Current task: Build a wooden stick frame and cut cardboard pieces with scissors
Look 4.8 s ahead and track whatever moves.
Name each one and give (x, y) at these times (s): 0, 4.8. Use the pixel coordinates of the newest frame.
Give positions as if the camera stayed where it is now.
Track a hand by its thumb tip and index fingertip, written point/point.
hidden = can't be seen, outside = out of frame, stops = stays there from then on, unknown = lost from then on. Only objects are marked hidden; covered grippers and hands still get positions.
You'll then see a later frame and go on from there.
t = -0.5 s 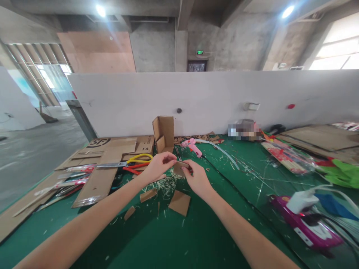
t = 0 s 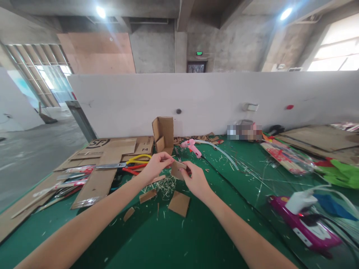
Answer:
right hand: (182, 169)/(179, 167) (186, 183)/(179, 179)

